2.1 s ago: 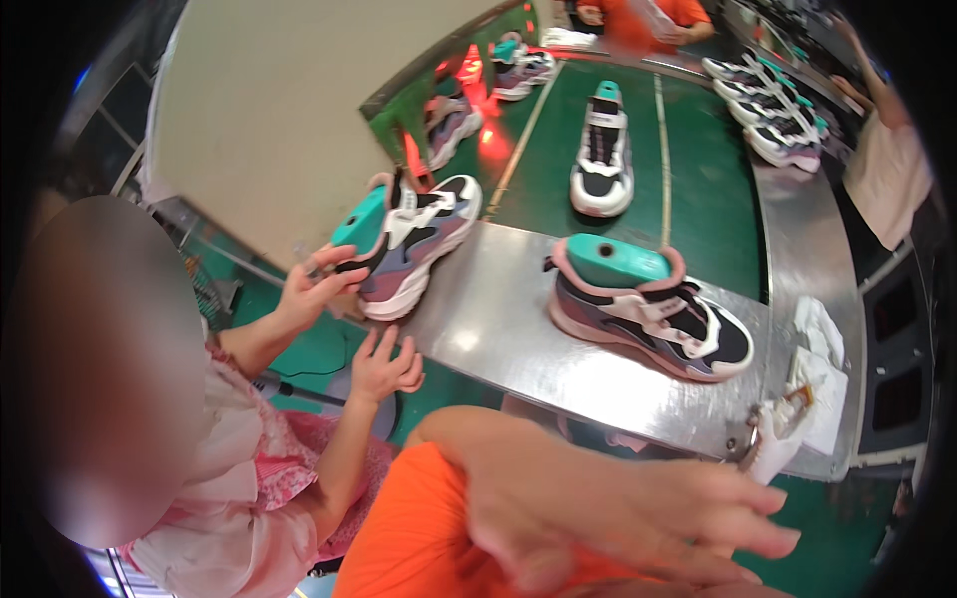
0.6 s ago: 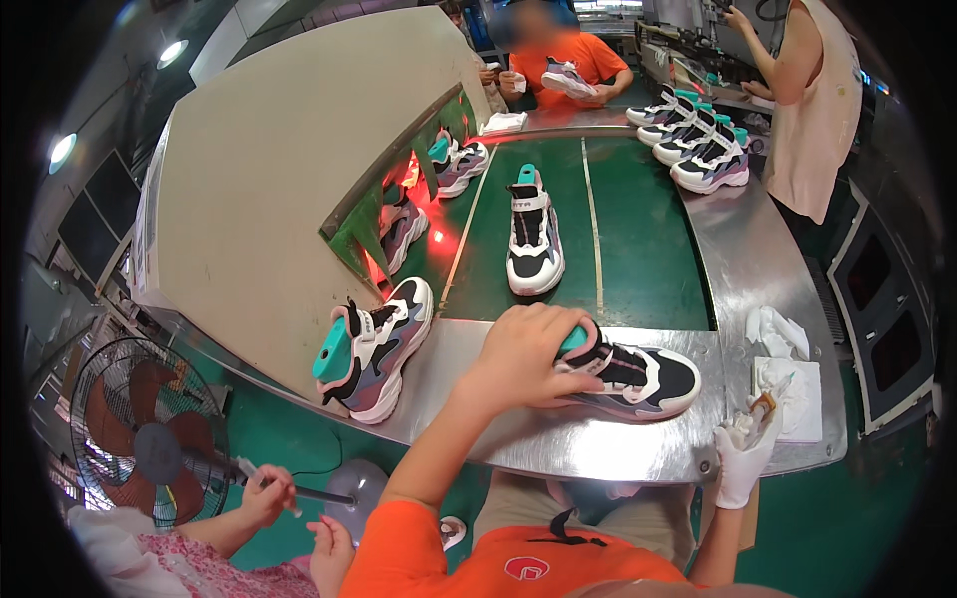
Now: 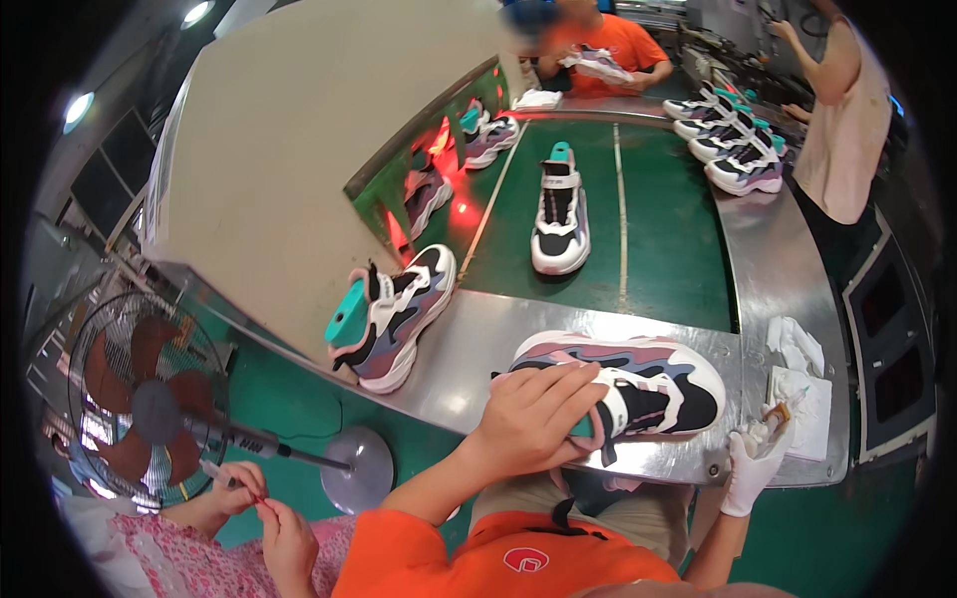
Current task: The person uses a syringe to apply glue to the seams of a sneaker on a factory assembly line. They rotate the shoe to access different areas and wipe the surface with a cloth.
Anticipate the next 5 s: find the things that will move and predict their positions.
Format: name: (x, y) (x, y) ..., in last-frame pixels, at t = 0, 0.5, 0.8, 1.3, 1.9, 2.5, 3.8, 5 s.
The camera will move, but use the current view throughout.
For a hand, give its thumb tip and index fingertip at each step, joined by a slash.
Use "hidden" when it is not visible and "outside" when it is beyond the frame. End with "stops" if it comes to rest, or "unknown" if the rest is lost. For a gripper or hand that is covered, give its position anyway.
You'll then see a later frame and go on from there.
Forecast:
white, black and purple sneaker: (621, 389) (617, 394) (595, 405) (595, 401) (590, 393) (577, 390) (590, 401) (606, 398)
glue syringe with green tip: (772, 422) (777, 417) (796, 423) (784, 437) (670, 366) (640, 360) (660, 376) (697, 370)
left hand: (592, 430)/(599, 385) (585, 434)/(605, 394) (588, 440)/(603, 417) (577, 447)/(595, 431) (576, 445)/(594, 438) (584, 446)/(598, 438) (587, 451)/(592, 446) (577, 441)/(590, 438)
right hand: (730, 439)/(784, 406) (743, 443)/(790, 403) (770, 455)/(801, 408) (769, 461)/(790, 415) (742, 398)/(692, 353) (734, 345)/(658, 356) (704, 369)/(689, 372) (806, 319)/(720, 369)

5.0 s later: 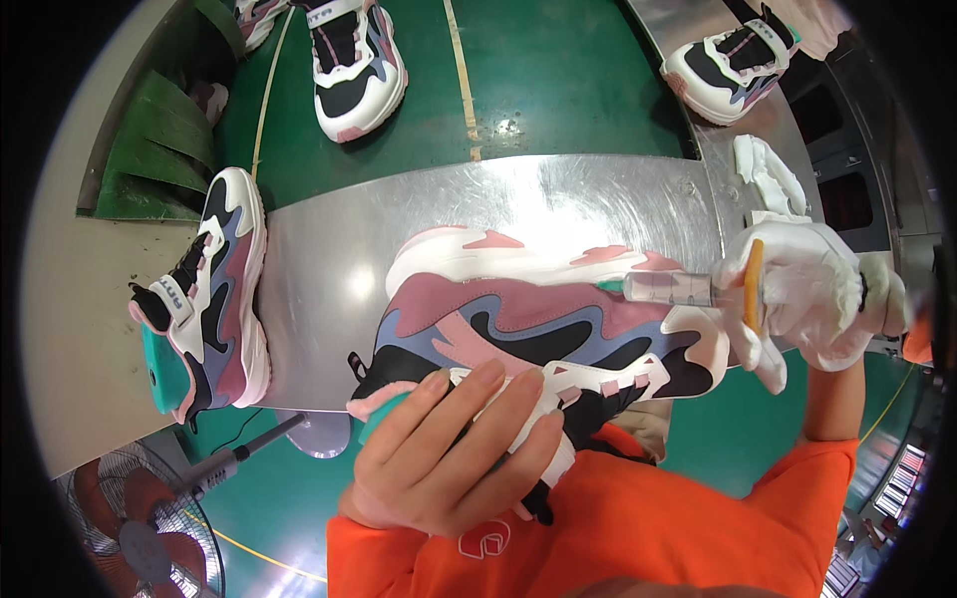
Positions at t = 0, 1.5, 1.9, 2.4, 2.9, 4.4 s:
white, black and purple sneaker: (538, 329) (574, 336) (578, 340) (576, 349) (582, 345) (639, 320)
glue syringe with green tip: (703, 292) (769, 313) (766, 329) (768, 346) (750, 361) (730, 375)
left hand: (517, 425)/(536, 423) (512, 420)/(531, 402) (521, 432)/(522, 408) (532, 452)/(525, 437) (545, 443)/(535, 437) (579, 404)/(586, 336)
right hand: (901, 263)/(740, 285) (876, 344)/(784, 293) (844, 363)/(765, 309) (841, 396)/(772, 345) (792, 384)/(745, 353) (716, 514)/(735, 411)

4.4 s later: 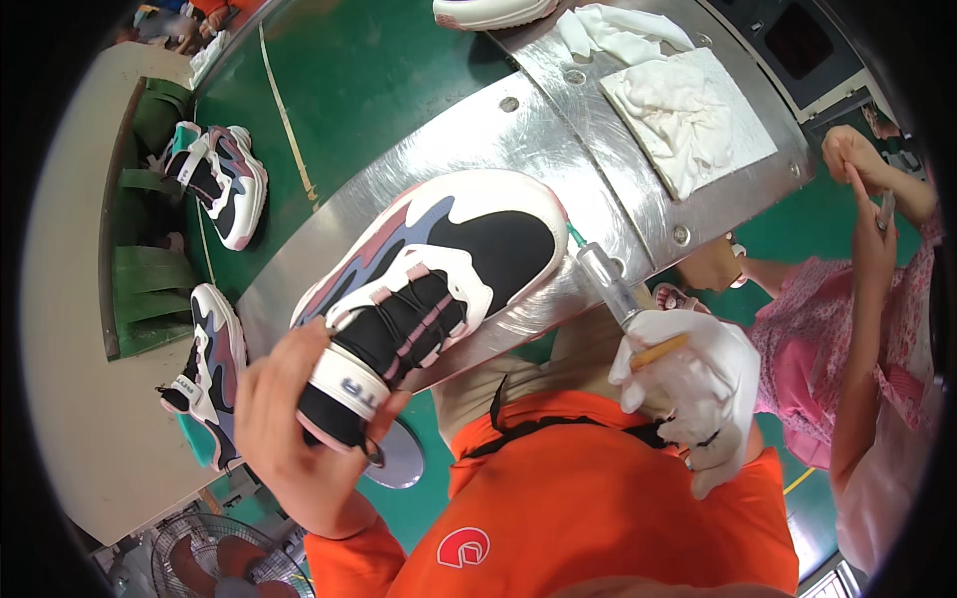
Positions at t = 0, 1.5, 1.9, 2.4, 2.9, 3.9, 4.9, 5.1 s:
white, black and purple sneaker: (426, 292) (353, 264) (413, 315) (413, 320) (416, 323) (429, 304) stops
glue syringe with green tip: (622, 302) (688, 104) (696, 202) (641, 314) (639, 310) (707, 192) (655, 277) (663, 279)
left hand: (395, 391)/(318, 339) (295, 288)/(281, 236) (408, 418)/(341, 394) (414, 421)/(355, 407) (422, 424)/(359, 412) (397, 406)/(320, 358) (402, 406)/(327, 362) (401, 406)/(329, 364)
right hand: (673, 494)/(633, 352) (636, 381)/(679, 162) (658, 334)/(694, 208) (715, 456)/(654, 312) (717, 423)/(657, 310) (719, 271)/(705, 203) (711, 313)/(679, 277) (744, 331)/(679, 282)

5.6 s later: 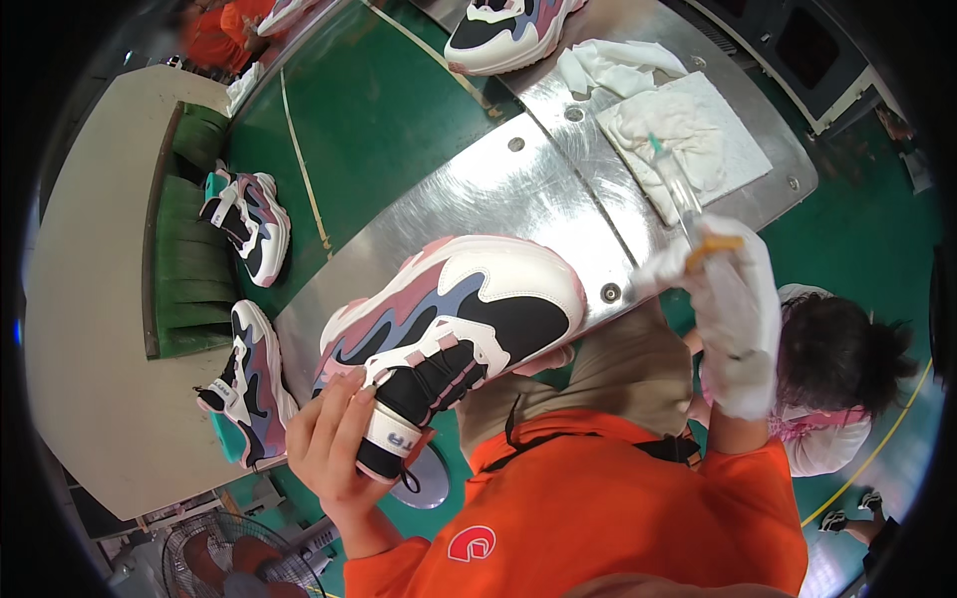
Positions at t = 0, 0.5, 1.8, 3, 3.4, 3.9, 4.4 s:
white, black and purple sneaker: (444, 332) (456, 314) (401, 320) (374, 328) (356, 319) (351, 312) (347, 307)
glue syringe with green tip: (686, 205) (654, 177) (642, 161) (620, 156) stops
left hand: (422, 417)/(366, 385) (413, 405)/(354, 355) (383, 359)/(317, 326) (361, 352)/(306, 318) (361, 336)/(295, 298) unknown
right hand: (702, 359)/(697, 217) (584, 368)/(640, 192) (570, 305)/(641, 205) (560, 309)/(619, 220) (565, 309)/(618, 219) (566, 309)/(624, 217) (561, 311)/(617, 222)

